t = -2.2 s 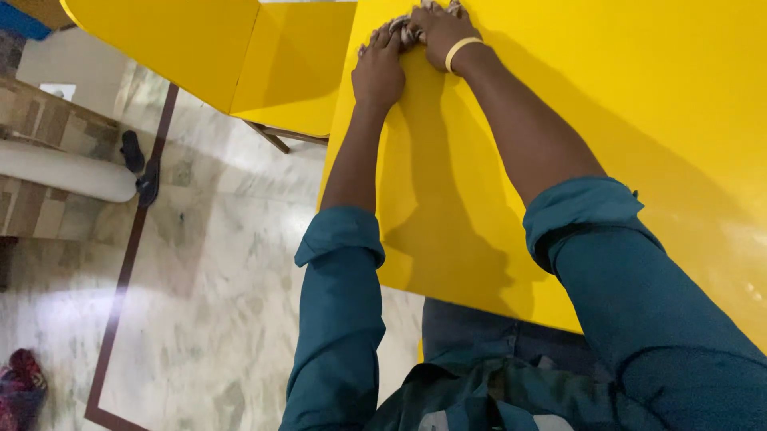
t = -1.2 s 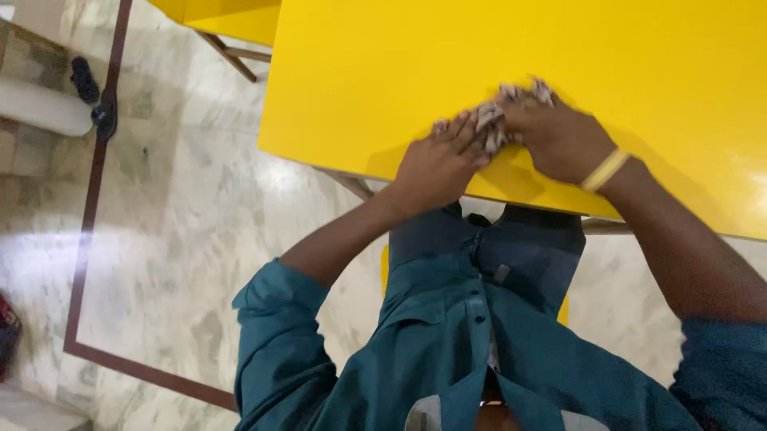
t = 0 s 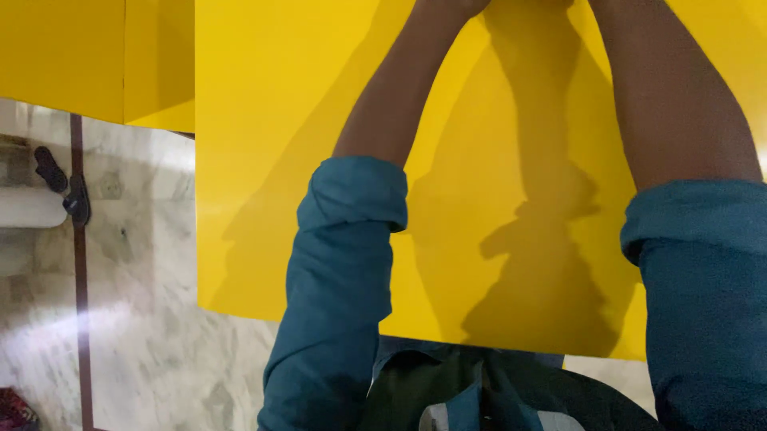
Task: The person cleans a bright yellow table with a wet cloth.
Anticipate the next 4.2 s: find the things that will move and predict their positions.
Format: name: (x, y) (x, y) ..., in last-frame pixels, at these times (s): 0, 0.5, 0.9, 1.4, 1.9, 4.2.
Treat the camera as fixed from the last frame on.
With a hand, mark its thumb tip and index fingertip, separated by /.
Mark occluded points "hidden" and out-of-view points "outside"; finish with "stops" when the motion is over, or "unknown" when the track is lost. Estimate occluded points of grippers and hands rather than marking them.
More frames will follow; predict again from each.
crumpled grey patterned cloth: (487, 46) (487, 17) outside (489, 121) (519, 250) (580, 57)

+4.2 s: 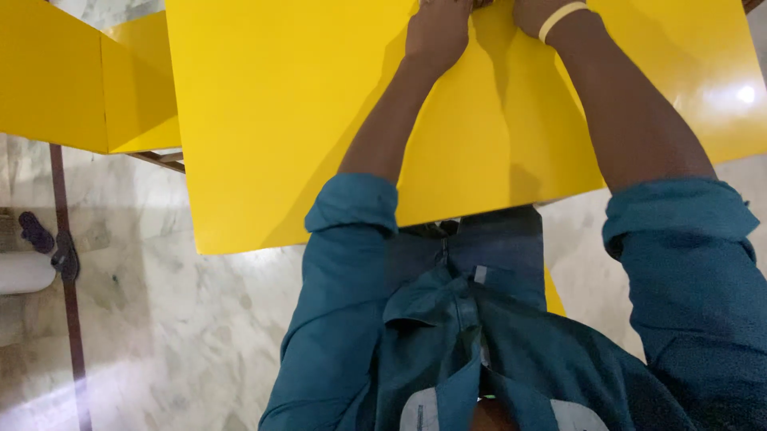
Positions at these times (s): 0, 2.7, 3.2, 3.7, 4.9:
crumpled grey patterned cloth: (482, 4) hidden (610, 25) (566, 149) hidden

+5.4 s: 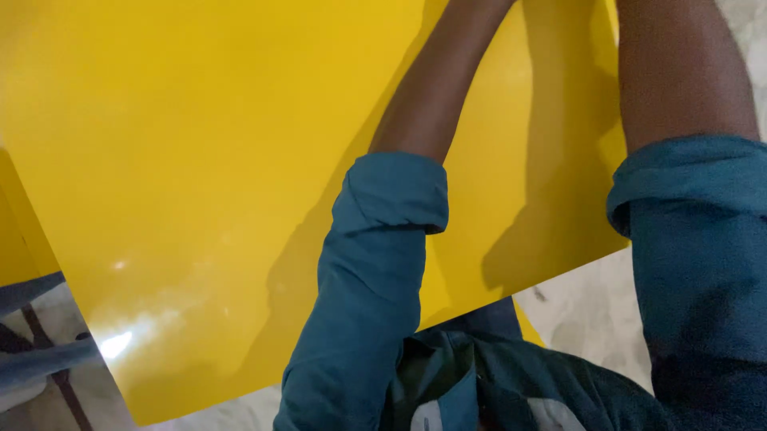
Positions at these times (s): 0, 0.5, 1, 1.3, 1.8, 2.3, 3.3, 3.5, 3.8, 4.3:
crumpled grey patterned cloth: hidden hidden (598, 51) (643, 148) (518, 233) (265, 318) (483, 247) (434, 266) (315, 254) (213, 133)

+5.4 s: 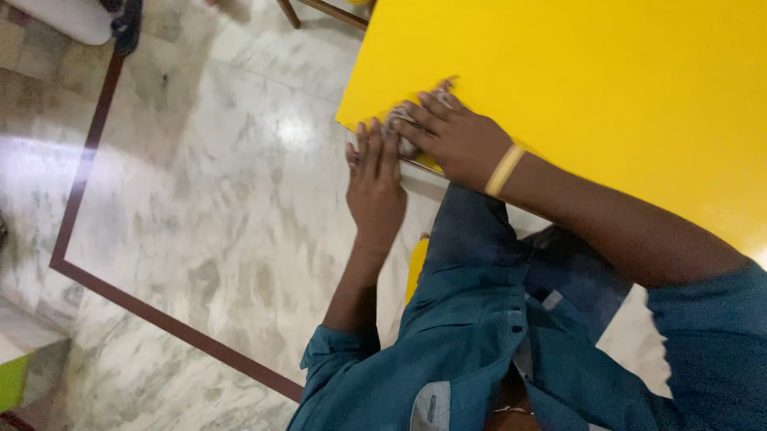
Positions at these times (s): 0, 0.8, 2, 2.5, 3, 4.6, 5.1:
crumpled grey patterned cloth: (403, 127) outside (507, 37) outside outside hidden hidden
left hand: (387, 163)/(393, 127) (362, 24)/outside (498, 72)/(494, 34) unknown
right hand: (428, 151)/(397, 119) (384, 4)/outside (546, 80)/(506, 38) outside outside outside unknown

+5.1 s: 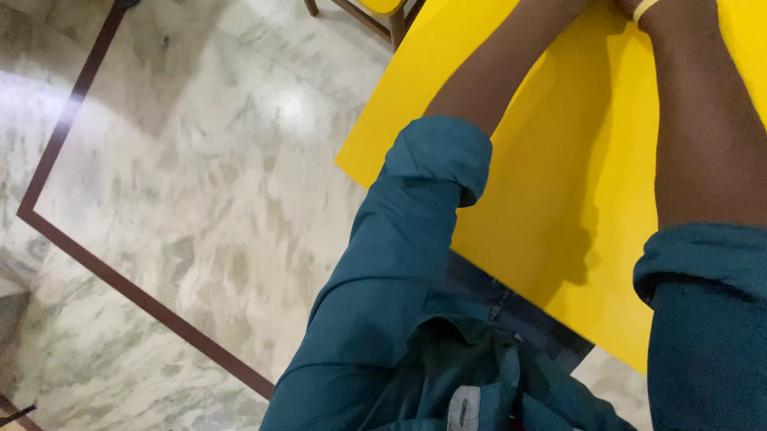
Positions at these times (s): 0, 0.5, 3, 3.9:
crumpled grey patterned cloth: hidden (588, 64) hidden (585, 253)

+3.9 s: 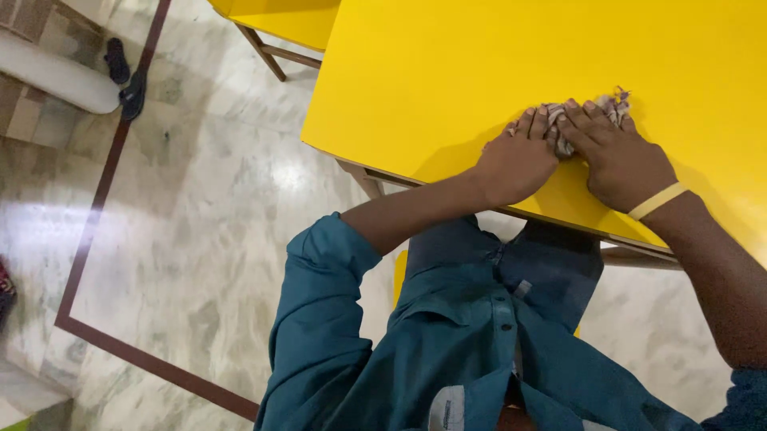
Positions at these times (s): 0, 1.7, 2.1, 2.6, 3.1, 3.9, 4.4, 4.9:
crumpled grey patterned cloth: (563, 123) hidden (589, 11) (531, 89) (521, 140) (534, 108) (529, 131) (483, 110)
left hand: (543, 157)/(549, 119) outside (581, 30)/(586, 1) (519, 111)/(528, 87) (501, 164)/(515, 138) (515, 129)/(529, 104) (494, 164)/(522, 130) (453, 136)/(476, 111)
right hand: (592, 160)/(558, 118) outside (601, 37)/outside (547, 115)/(533, 83) (544, 166)/(522, 129) (551, 129)/(535, 93) (548, 155)/(526, 125) (497, 137)/(486, 104)

